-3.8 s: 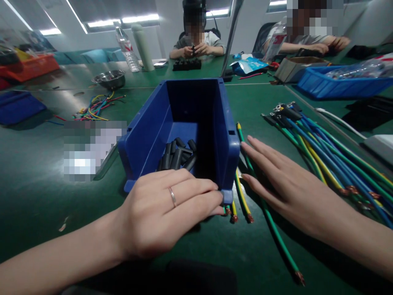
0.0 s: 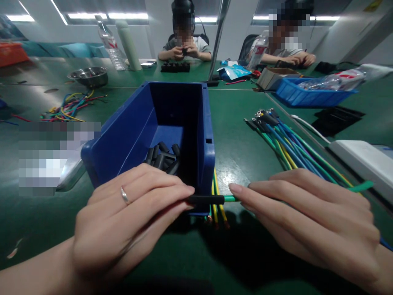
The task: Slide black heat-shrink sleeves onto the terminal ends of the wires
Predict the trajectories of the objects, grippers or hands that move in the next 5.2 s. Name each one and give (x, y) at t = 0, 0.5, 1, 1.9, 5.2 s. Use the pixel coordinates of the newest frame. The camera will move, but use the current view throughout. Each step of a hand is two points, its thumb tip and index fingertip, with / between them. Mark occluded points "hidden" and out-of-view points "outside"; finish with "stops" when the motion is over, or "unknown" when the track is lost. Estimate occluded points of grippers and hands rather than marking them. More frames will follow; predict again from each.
yellow-green wire with ring terminal: (270, 195) (275, 197) (269, 192) (256, 190) (262, 188)
black heat-shrink sleeve: (205, 200) (209, 210) (203, 199) (199, 193) (197, 192)
left hand: (186, 199)/(193, 193) (190, 210)/(192, 206) (169, 196)/(181, 205) (181, 187)/(182, 205) (187, 191)/(185, 187)
right hand: (259, 198)/(235, 189) (256, 198)/(229, 189) (251, 189)/(243, 182) (262, 173)/(279, 205) (261, 184)/(258, 180)

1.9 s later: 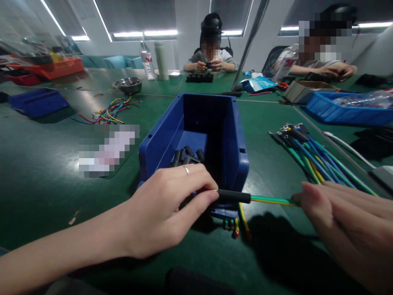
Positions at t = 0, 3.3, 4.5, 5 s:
yellow-green wire with ring terminal: (289, 202) (300, 203) (291, 200) (303, 202)
black heat-shrink sleeve: (233, 197) (234, 197) (227, 190) (230, 194)
left hand: (213, 190)/(212, 206) (220, 194)/(218, 190) (215, 186)/(213, 186) (213, 188)/(214, 200)
right hand: (292, 189)/(310, 224) (291, 200)/(287, 196) (287, 202)/(285, 195) (290, 199)/(284, 197)

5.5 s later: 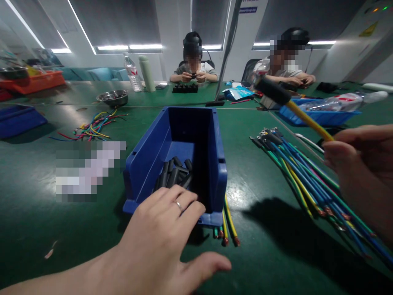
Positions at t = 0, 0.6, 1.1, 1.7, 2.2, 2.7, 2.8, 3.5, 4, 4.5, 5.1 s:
yellow-green wire with ring terminal: (329, 139) (301, 156) (307, 160) (305, 170) stops
black heat-shrink sleeve: (273, 90) (276, 111) (273, 129) (270, 131) stops
yellow-green wire with ring terminal: (227, 205) (227, 205) (227, 205) (227, 205) (227, 205) (227, 205) (233, 214) (227, 190) stops
left hand: (225, 251)/(206, 215) (213, 224)/(199, 222) (211, 223)/(202, 221) (202, 224)/(212, 214) (202, 243)/(219, 234) (204, 233)/(220, 230) (206, 228)/(220, 227) (201, 232)/(215, 235) (204, 235)/(214, 234) (197, 235)/(215, 234) (194, 234)/(213, 233)
right hand: (316, 142)/(327, 138) (289, 159)/(281, 144) (295, 152)/(286, 143) (258, 176)/(245, 168) (225, 248)/(214, 190) (232, 238)/(220, 201) (238, 239)/(222, 202) (231, 263)/(231, 241) (233, 256)/(230, 247) (232, 234)/(230, 242) (233, 252)/(230, 251)

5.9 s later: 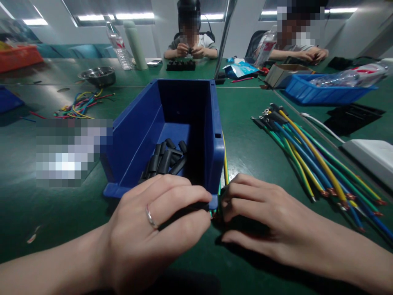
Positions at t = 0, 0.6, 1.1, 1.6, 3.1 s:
yellow-green wire with ring terminal: (226, 166) (226, 166) (227, 169) (228, 166) (268, 196)
left hand: (182, 222)/(206, 219) (188, 223)/(207, 219) (188, 216)/(207, 216) (195, 215)/(208, 215) (194, 206)/(208, 212)
right hand: (221, 237)/(225, 229) (226, 214)/(223, 225) (226, 231)/(230, 237) (223, 235)/(229, 245) (253, 167)/(246, 166)

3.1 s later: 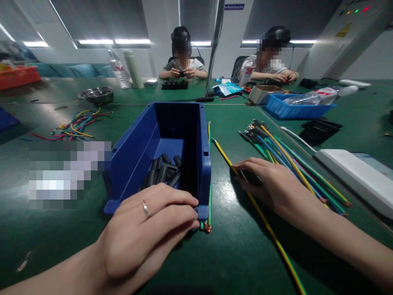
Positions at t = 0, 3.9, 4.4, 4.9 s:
yellow-green wire with ring terminal: (255, 205) (249, 186) (245, 182) (253, 195)
black heat-shrink sleeve: hidden (208, 186) (205, 190) (207, 199)
left hand: (188, 217)/(200, 221) (176, 190)/(189, 179) (178, 193)/(186, 190) (180, 195)/(195, 197)

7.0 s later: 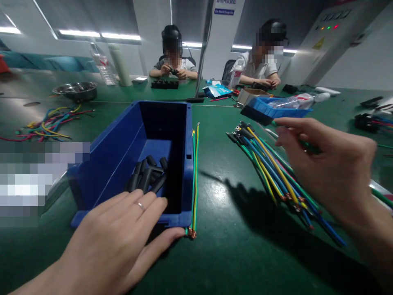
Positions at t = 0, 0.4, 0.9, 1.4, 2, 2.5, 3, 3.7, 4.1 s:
yellow-green wire with ring terminal: (319, 153) (303, 160) (300, 161) (299, 181) (297, 183) (295, 186) stops
black heat-shrink sleeve: (257, 116) (264, 121) (263, 122) hidden hidden hidden hidden hidden hidden
green wire with yellow stripe: (196, 179) (196, 179) (196, 179) (196, 179) (196, 179) (206, 172) (203, 173) (219, 172) (219, 176)
right hand: (283, 131)/(271, 125) (279, 146)/(275, 130) (269, 140)/(272, 141) (255, 153)/(263, 145) (241, 161)/(232, 154) (202, 239)/(196, 184) (200, 233)/(192, 219) (223, 182)/(217, 181) (223, 186)/(219, 184)

